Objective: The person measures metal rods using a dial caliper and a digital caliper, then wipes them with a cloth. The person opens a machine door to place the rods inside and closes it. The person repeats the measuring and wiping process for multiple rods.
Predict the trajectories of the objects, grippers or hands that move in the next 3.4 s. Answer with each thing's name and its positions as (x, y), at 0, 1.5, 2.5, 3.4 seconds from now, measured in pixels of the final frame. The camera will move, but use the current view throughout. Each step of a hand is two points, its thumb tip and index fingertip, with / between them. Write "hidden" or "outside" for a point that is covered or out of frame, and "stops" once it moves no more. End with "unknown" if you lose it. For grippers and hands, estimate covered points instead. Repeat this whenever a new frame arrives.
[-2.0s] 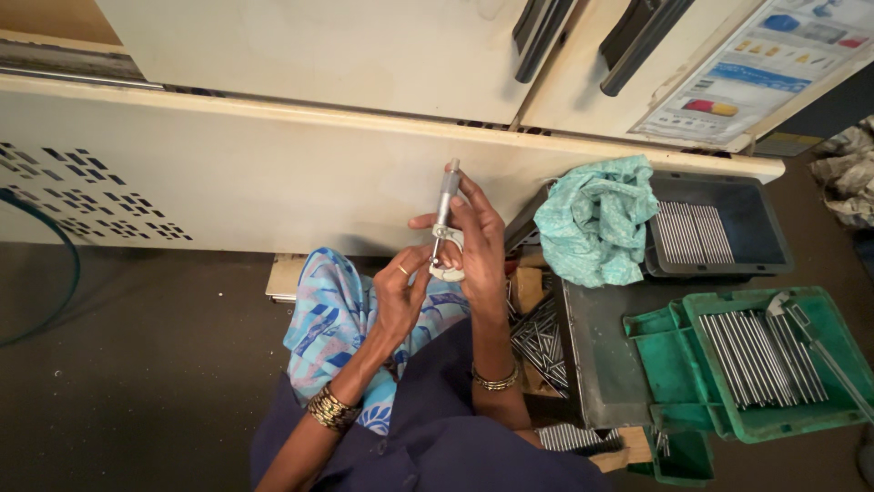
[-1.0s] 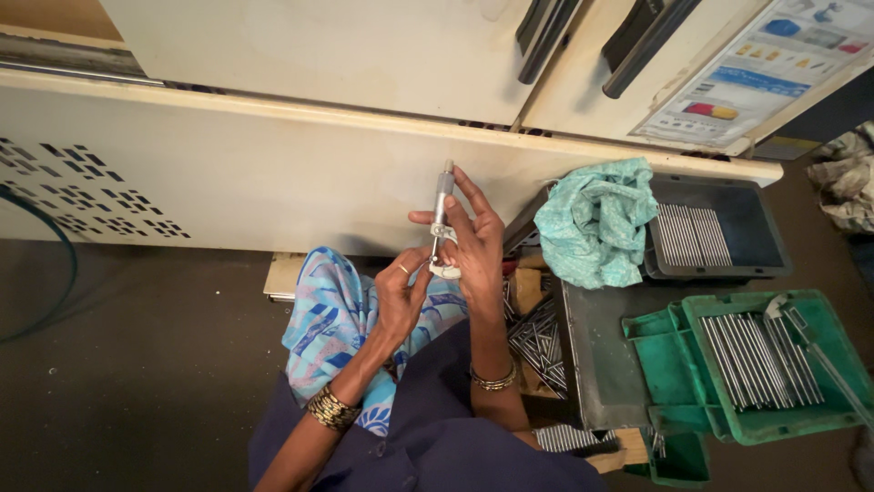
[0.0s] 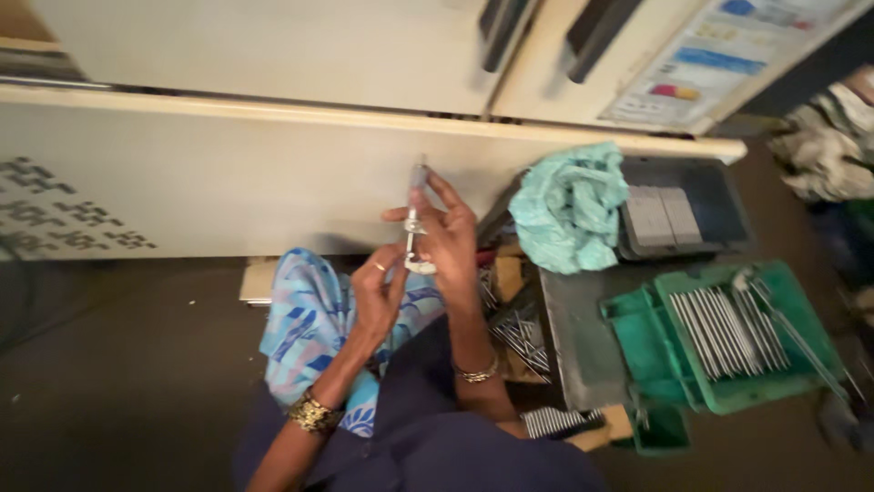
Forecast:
silver micrometer: (414, 217) (610, 299) (615, 316) (615, 316)
machined steel rod: (408, 257) (537, 190) (707, 178) (709, 191)
left hand: (404, 260)/(409, 246) (528, 166)/(540, 169) (511, 204)/(513, 200) (502, 217)/(503, 217)
right hand: (416, 193)/(415, 171) (611, 289)/(628, 279) (721, 189)/(721, 186) (707, 196)/(706, 196)

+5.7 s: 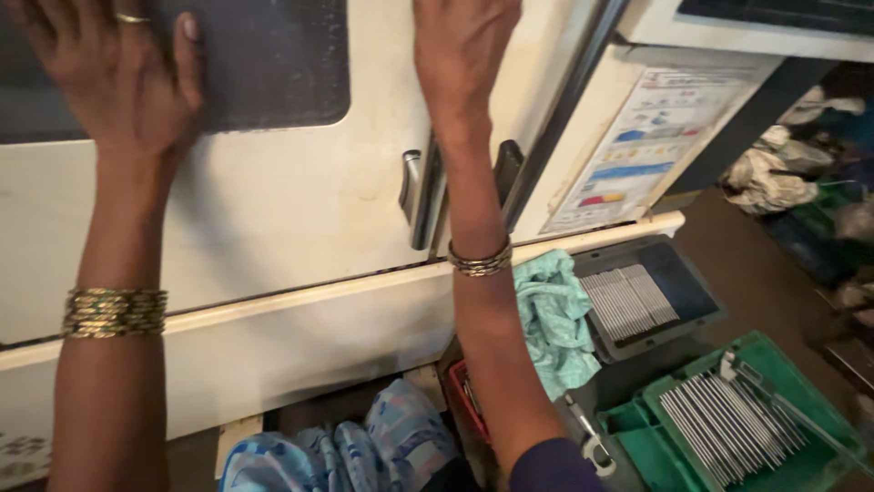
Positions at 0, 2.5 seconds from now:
left hand: (174, 43)/outside (170, 41)/(146, 9)

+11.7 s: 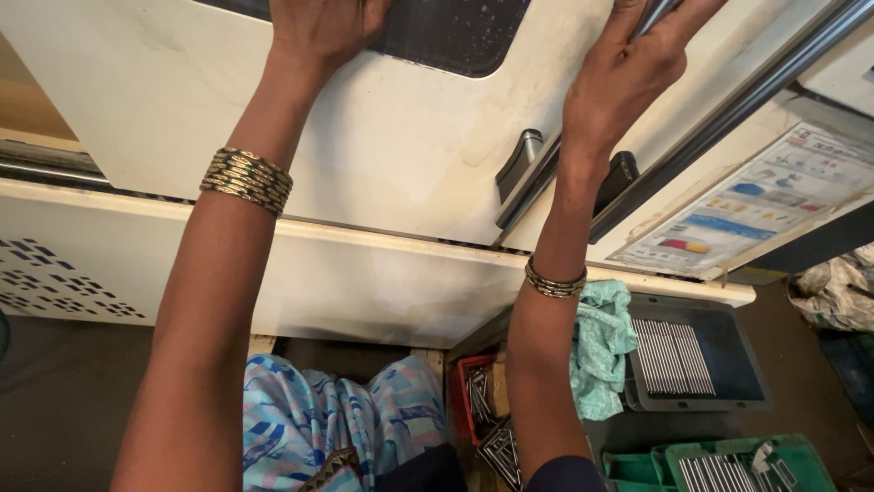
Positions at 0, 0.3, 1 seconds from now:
cream sliding machine door with window: (348, 96) (338, 98) (297, 76)

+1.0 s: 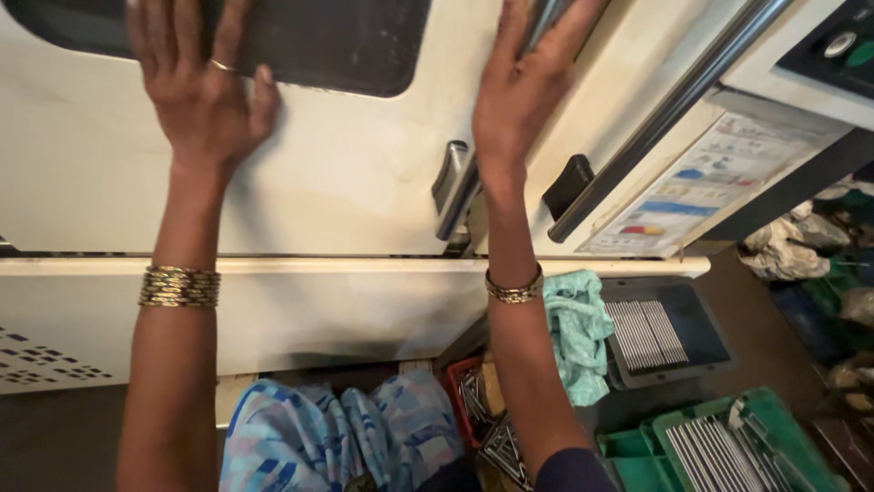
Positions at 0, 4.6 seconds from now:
right hand: (523, 7)/outside (457, 144)/(421, 153)

